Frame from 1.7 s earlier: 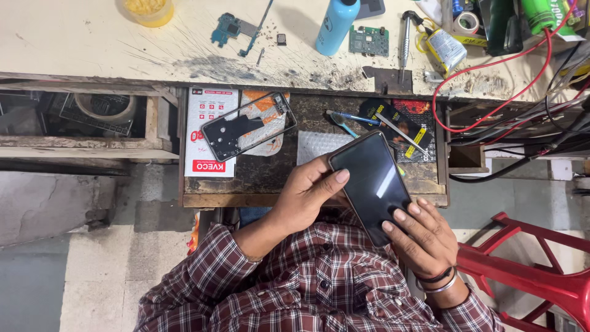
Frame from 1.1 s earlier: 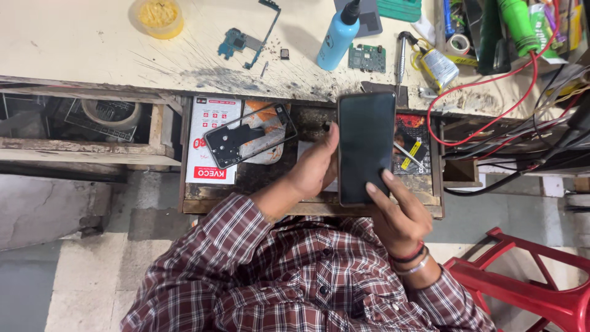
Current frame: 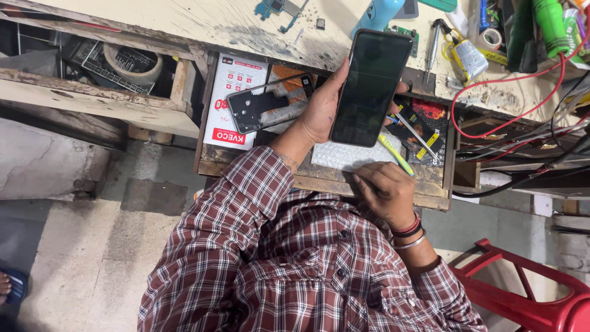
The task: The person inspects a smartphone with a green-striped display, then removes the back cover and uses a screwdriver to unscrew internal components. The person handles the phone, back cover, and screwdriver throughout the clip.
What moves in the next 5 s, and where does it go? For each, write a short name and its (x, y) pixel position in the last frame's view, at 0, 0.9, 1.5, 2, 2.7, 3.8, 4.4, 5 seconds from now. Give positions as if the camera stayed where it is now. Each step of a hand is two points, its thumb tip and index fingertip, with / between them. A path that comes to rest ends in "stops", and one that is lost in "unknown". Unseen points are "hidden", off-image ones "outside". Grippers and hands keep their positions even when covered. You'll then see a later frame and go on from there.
right hand: (357, 176)/(359, 169) (355, 174)/(356, 166) (354, 174)/(355, 166) (355, 174)/(354, 166) (356, 173)/(358, 167) (357, 180)/(360, 180) stops

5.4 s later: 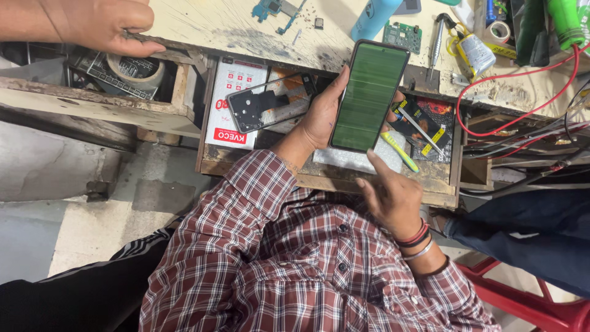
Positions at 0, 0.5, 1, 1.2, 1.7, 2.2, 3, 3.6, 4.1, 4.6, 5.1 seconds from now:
right hand: (358, 179)/(370, 151) (347, 171)/(359, 134) (351, 170)/(366, 136) (346, 173)/(358, 141) (356, 175)/(362, 153) (364, 167)/(367, 169) (355, 170)/(360, 170) (355, 170)/(360, 170) (355, 170)/(360, 170) (355, 170)/(360, 171) (364, 171)/(366, 169)

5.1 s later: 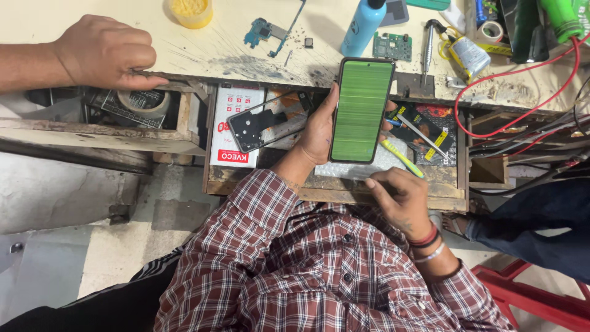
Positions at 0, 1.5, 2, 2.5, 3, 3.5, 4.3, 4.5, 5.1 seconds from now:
smartphone with green-striped display: (361, 111) (360, 112) (362, 113) (367, 116) (374, 125) (389, 139) (350, 162) (350, 162) (355, 158)
spare display panel with orange flex cable: (527, 31) (527, 31) (527, 31) (527, 31) (527, 31) (527, 31) (527, 31) (525, 12) (513, 48)
left hand: (333, 83)/(383, 84) (331, 84)/(382, 85) (333, 85)/(383, 85) (339, 89)/(384, 89) (354, 89)/(361, 74) (363, 105)/(375, 83) (311, 146)/(321, 128) (313, 144)/(320, 126) (353, 151)/(360, 119)
right hand: (369, 180)/(372, 178) (369, 163)/(369, 148) (372, 164)/(372, 149) (374, 154)/(365, 146) (376, 161)/(373, 154) (398, 174)/(399, 164) (497, 77)/(517, 56) (520, 56)/(519, 44) (531, 115)/(525, 116)

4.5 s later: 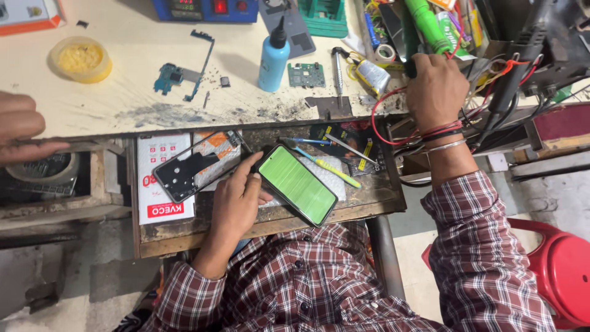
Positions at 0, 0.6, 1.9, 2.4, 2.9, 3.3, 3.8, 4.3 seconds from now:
spare display panel with orange flex cable: (407, 39) (400, 73) (221, 133) (221, 134) (224, 133) stops
left hand: (257, 175)/(261, 155) (295, 178)/(295, 144) (196, 137)/(244, 90) (197, 135)/(242, 89) (198, 133)/(245, 91) stops
right hand: (416, 66)/(413, 56) (436, 115)/(432, 117) (290, 205)/(270, 180) (291, 201)/(268, 179) (291, 199)/(267, 177) (291, 195)/(268, 174) (291, 199)/(268, 175) (337, 185)/(335, 190)

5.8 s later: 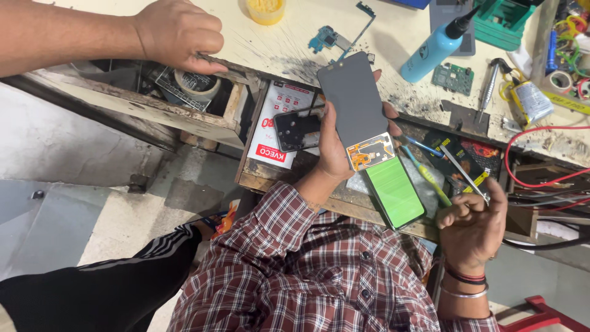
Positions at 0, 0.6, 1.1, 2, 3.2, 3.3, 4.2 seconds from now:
smartphone with green-striped display: (393, 189) (393, 189) (393, 189) (393, 189) (398, 180) (412, 176) (460, 174)
spare display panel with orange flex cable: (356, 110) (356, 110) (368, 122) outside outside stops
left hand: (321, 98)/(375, 75) (324, 101)/(376, 80) (346, 125)/(386, 91) (376, 143)/(396, 115) (390, 141)/(407, 122) (405, 173)/(424, 140) (419, 212)/(443, 193)
right hand: (505, 212)/(489, 190) (477, 207)/(461, 195) (396, 199)/(397, 173) outside (390, 222)/(435, 186) (403, 220)/(448, 184) (445, 190)/(472, 176)

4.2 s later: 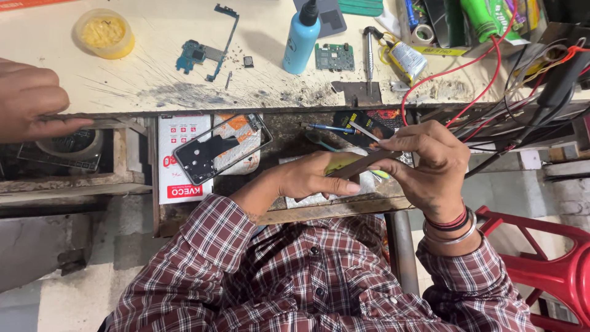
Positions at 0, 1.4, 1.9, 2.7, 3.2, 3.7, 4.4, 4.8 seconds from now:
smartphone with green-striped display: (361, 162) (350, 157) (334, 153) (328, 148) (329, 148) (330, 144) (329, 142) (325, 138)
brown phone back cover: (364, 166) (345, 170) (338, 192) outside outside outside hidden hidden
left hand: (356, 192)/(373, 163) (336, 160)/(363, 163) (322, 134)/(354, 151) (312, 120)/(354, 127) (315, 124)/(357, 132) (306, 120)/(356, 128) (297, 125)/(340, 125) (291, 125)/(331, 123)
right hand: (370, 163)/(387, 143) (361, 162)/(392, 150) (363, 192)/(375, 177) (460, 24)/(452, 7) outside (383, 117)/(385, 98) (355, 150)/(360, 118) (343, 157)/(351, 125)

